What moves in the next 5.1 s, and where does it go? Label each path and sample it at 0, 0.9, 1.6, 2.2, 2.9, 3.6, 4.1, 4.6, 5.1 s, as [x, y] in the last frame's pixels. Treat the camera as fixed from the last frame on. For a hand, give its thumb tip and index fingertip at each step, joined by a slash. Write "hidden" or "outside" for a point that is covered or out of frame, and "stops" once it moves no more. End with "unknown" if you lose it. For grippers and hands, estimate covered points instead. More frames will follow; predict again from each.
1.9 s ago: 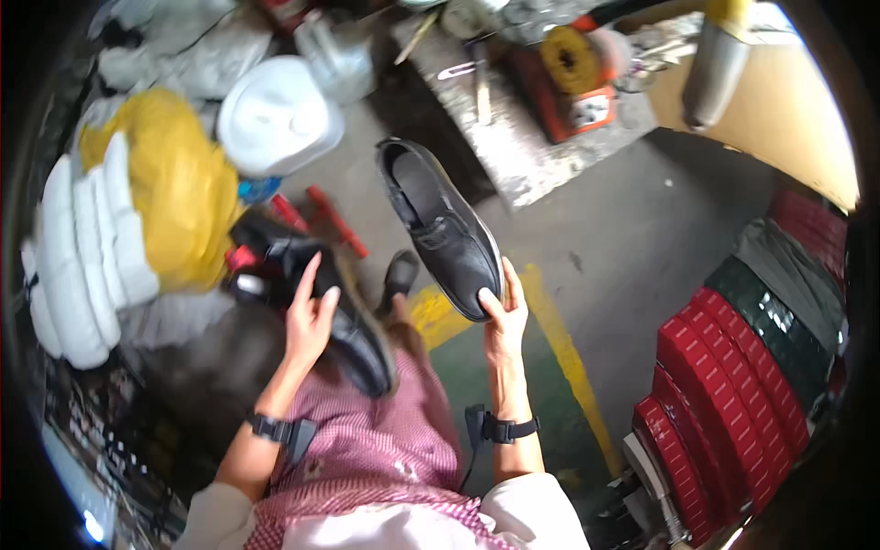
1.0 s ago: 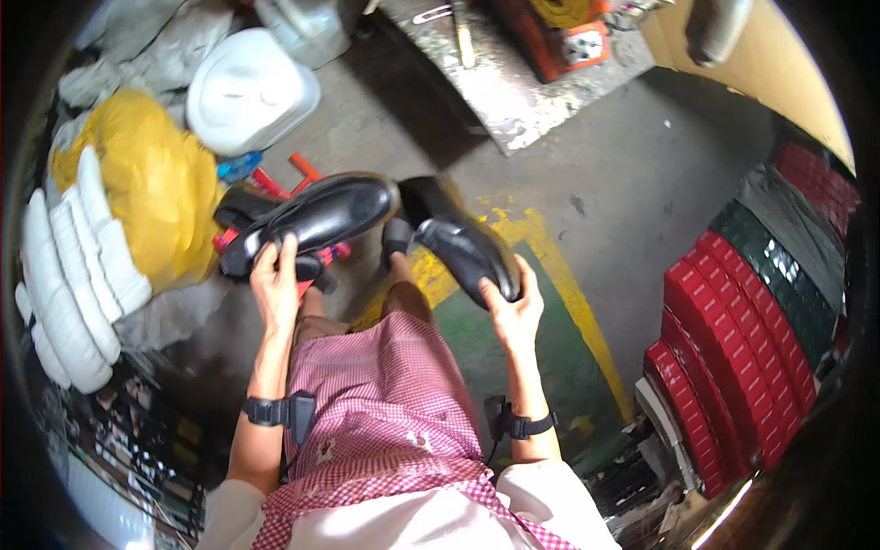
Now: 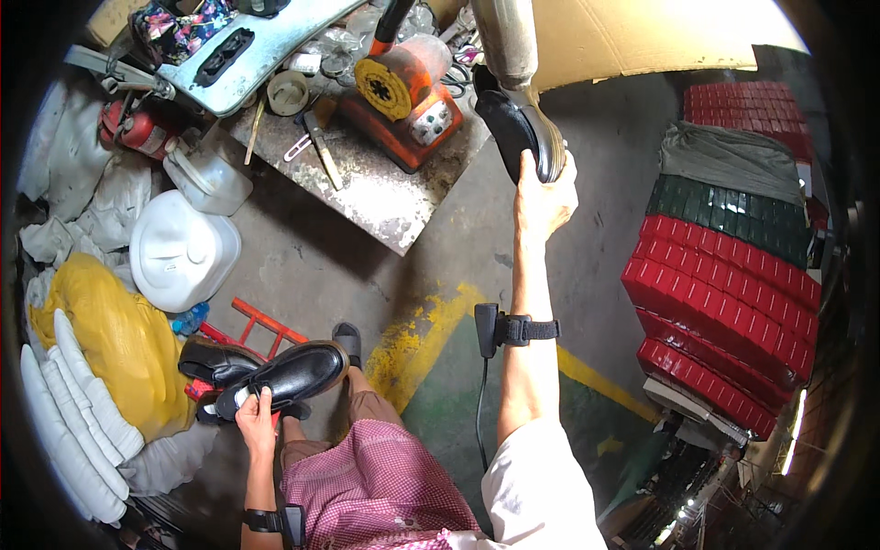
black leather loafer: [282, 379] [275, 383] [274, 382] [276, 384] [198, 382] [239, 476] [244, 504] [297, 539] outside
black leather loafer: [520, 126] [517, 126] [508, 149] [488, 157] [285, 435] [272, 496] [270, 508] [309, 528] outside
pair of black leather shoes: [220, 368] [220, 368] [220, 368] [220, 368] [220, 368] [220, 368] [239, 387] [244, 466] [251, 519]
left hand: [262, 388]/[267, 412] [262, 394]/[261, 416] [258, 393]/[261, 416] [258, 396]/[267, 412] [206, 422]/[203, 406] [254, 501]/[245, 495] [267, 523]/[256, 521] [319, 544]/[312, 542] outside
right hand: [525, 155]/[567, 154] [527, 159]/[565, 161] [529, 201]/[514, 193] [512, 214]/[496, 204] [327, 428]/[314, 391] [244, 417]/[236, 390] [244, 392]/[246, 386] [243, 478]/[237, 466] [245, 534]/[235, 526]

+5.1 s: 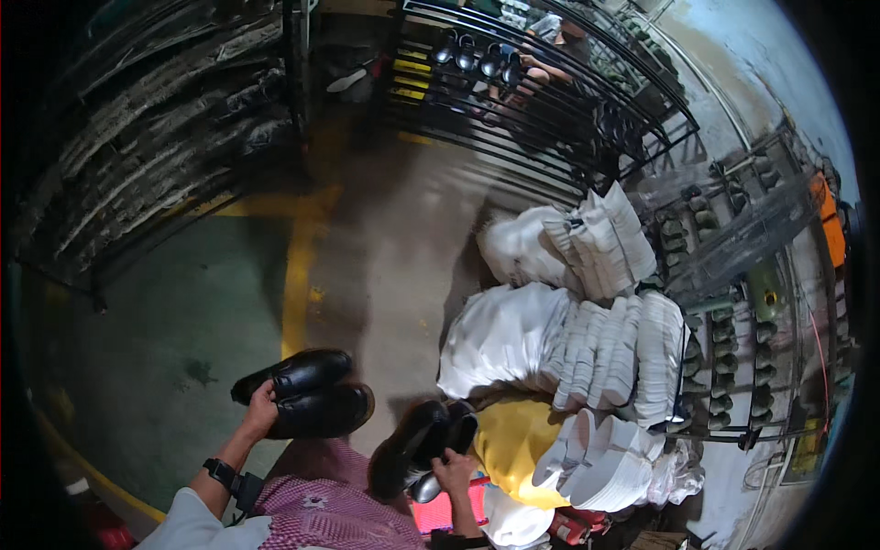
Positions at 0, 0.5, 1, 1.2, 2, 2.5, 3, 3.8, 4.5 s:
black leather loafer: [293, 375] [291, 266] [410, 150] [441, 126] [533, 87] [550, 89] [549, 93] [543, 108] [549, 108]
black leather loafer: [316, 411] [303, 314] [413, 188] [442, 157] [515, 93] [534, 91] [537, 91] [524, 89] [530, 94]
pair of black leather shoes: [421, 451] [498, 366] [547, 260] [550, 219] [573, 119] [582, 108] [580, 99] stops
left hand: [292, 400]/[291, 384] [291, 289]/[292, 277] [415, 163]/[412, 154] [443, 134]/[444, 121] [525, 90]/[537, 89] [546, 94]/[551, 98] [543, 84]/[547, 87] [542, 89]/[529, 77] [534, 81]/[525, 78]
right hand: [433, 460]/[443, 457] [512, 383]/[518, 381] [558, 269]/[564, 275] [563, 228]/[568, 234] [578, 122]/[583, 126] [583, 112]/[584, 113] [581, 96]/[583, 98] [544, 116]/[543, 119] [556, 111]/[553, 119]

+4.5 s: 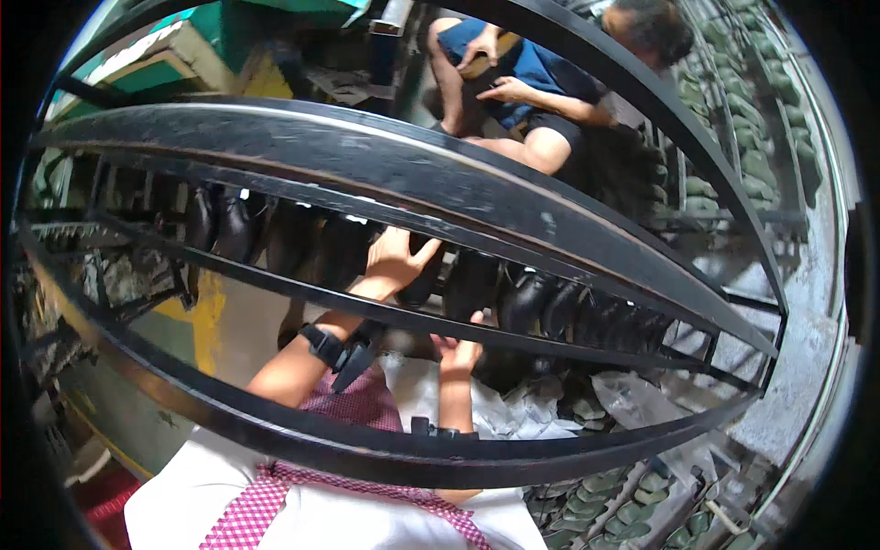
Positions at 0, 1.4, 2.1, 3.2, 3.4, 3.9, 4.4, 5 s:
black leather loafer: [472, 286] [499, 244] [499, 244] hidden hidden hidden hidden hidden
black leather loafer: [417, 271] [444, 218] [444, 218] hidden hidden hidden hidden hidden
black leather loafer: [340, 250] [323, 348] [308, 530] [178, 515] [173, 516] [192, 545] outside outside
black leather loafer: [289, 239] [258, 334] [292, 522] [193, 539] [185, 542] outside outside outside
black leather loafer: [239, 227] [239, 285] [249, 379] [305, 467] [320, 506] outside [304, 549] [282, 541]
black leather loafer: [201, 219] [205, 287] [224, 394] [264, 452] [286, 487] [268, 544] [278, 549] [264, 546]
left hand: [428, 247]/[414, 226] [216, 255]/[207, 247] [230, 373]/[225, 369] [300, 483]/[294, 455] [320, 522]/[318, 499] outside outside outside/[282, 545]
right hand: [472, 317]/[467, 317] [279, 348]/[296, 348] [300, 520]/[307, 526] [194, 532]/[191, 525] [187, 534]/[181, 524] outside outside outside

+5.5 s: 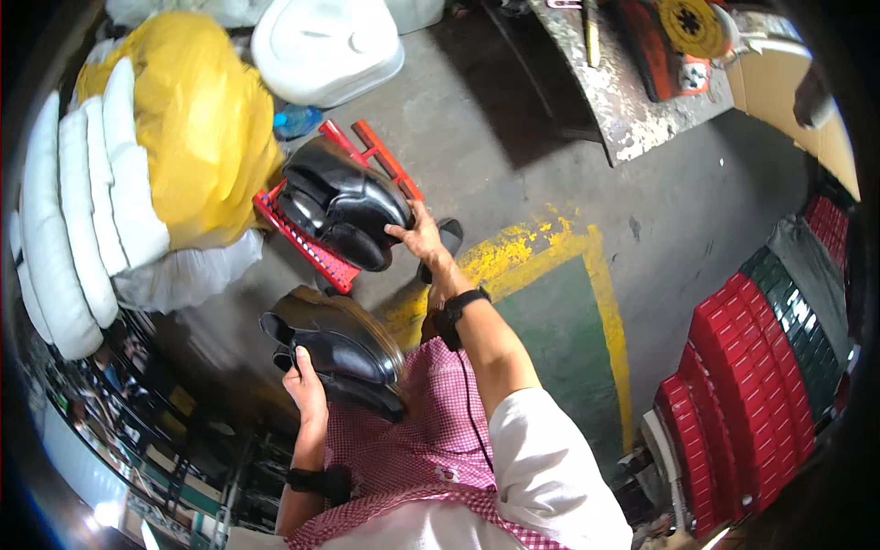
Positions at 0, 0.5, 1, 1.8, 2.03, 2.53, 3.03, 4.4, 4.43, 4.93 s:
black leather loafer: [351, 186] [635, 184] [753, 144] [768, 141] [746, 151] [754, 122] [738, 148] [491, 184] [475, 186] [344, 190]
black leather loafer: [334, 340] [359, 321] [374, 304] [388, 298] [383, 297] [380, 295] [377, 294] [383, 310] [379, 311] [336, 333]
black leather loafer: [351, 389] [361, 381] [367, 375] [382, 369] [377, 367] [375, 366] [374, 365] [371, 377] [370, 377] [344, 385]
left hand: [299, 348]/[315, 372] [325, 323]/[328, 333] [340, 314]/[337, 318] [357, 305]/[354, 310] [353, 301]/[348, 308] unknown
right hand: [386, 229]/[401, 206] [636, 242]/[653, 240] [745, 172]/[758, 189] [762, 173]/[767, 188] [741, 198]/[737, 199] [747, 162]/[738, 145] [723, 199]/[717, 188] [542, 255]/[524, 256] [532, 252]/[515, 253] [410, 210]/[395, 215]

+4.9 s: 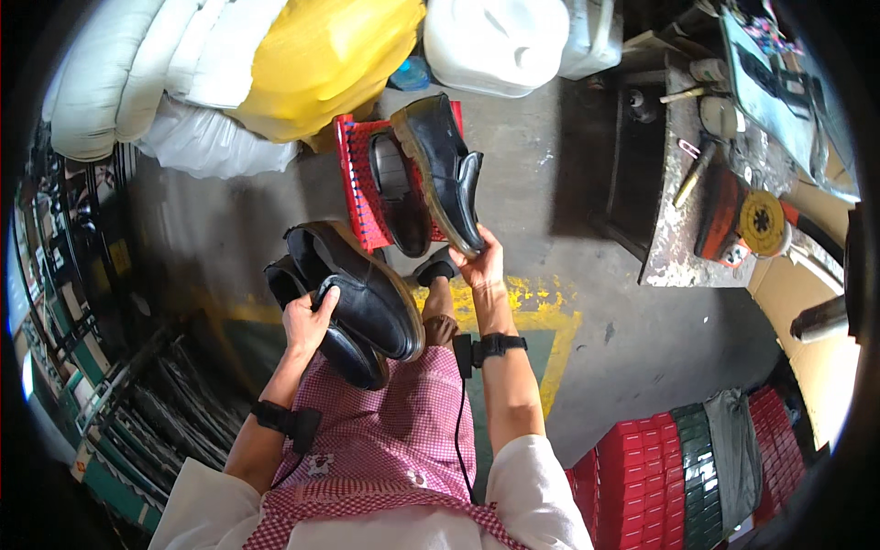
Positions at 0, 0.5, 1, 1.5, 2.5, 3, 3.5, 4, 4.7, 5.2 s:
black leather loafer: [399, 192] [399, 192] [399, 192] [407, 191] [586, 283] [734, 341] [767, 330] [747, 325] [760, 321] [650, 293]
black leather loafer: [357, 290] [340, 270] [328, 267] [318, 264] [333, 259] [392, 287] [390, 275] [397, 277] [391, 278] [375, 278]
black leather loafer: [337, 341] [318, 313] [308, 307] [300, 305] [314, 316] [351, 335] [355, 328] [359, 333] [356, 332] [346, 333]
left hand: [337, 291]/[328, 298] [322, 272]/[314, 281] [311, 269]/[305, 276] [301, 266]/[298, 272] [310, 254]/[304, 258] [375, 279]/[353, 283] [372, 264]/[355, 268] [375, 267]/[357, 277] [371, 267]/[354, 276] [353, 272]/[336, 275]
right hand: [483, 227]/[468, 222] [489, 215]/[501, 217] [431, 165]/[447, 159] [415, 235]/[440, 235] [579, 364]/[607, 360] [719, 372]/[721, 390] [757, 352]/[755, 372] [728, 364]/[724, 355] [743, 351]/[745, 338] [637, 374]/[643, 349]

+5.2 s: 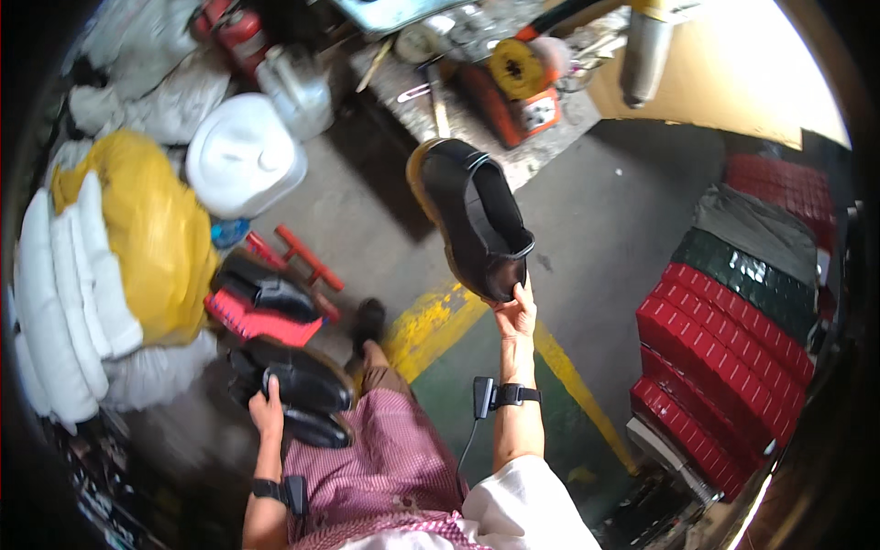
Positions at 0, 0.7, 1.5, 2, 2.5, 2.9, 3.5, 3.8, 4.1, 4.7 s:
black leather loafer: [472, 220] [264, 335] [288, 329] [309, 324] stops
black leather loafer: [293, 374] [249, 414] [328, 320] [562, 195] [615, 134] [615, 124] [604, 135] [610, 128] [562, 175] [313, 280]
black leather loafer: [303, 421] [268, 452] [308, 376] [316, 370] [321, 358] [320, 356] hidden hidden hidden [318, 363]
left hand: [272, 380]/[272, 389] [235, 418]/[245, 433] [296, 357]/[294, 351] [302, 353]/[303, 344] [309, 345]/[311, 337] [309, 343]/[311, 335] [304, 344]/[306, 337] [306, 341]/[309, 334] [300, 340]/[303, 333] [302, 333]/[281, 304]
right hand: [517, 284]/[514, 260] [306, 348]/[322, 334] [379, 361]/[401, 314] [565, 230]/[601, 229] [619, 159]/[648, 171] [621, 143]/[647, 158] [614, 178]/[598, 164] [617, 162]/[601, 146] [567, 233]/[560, 219] [380, 329]/[396, 275]

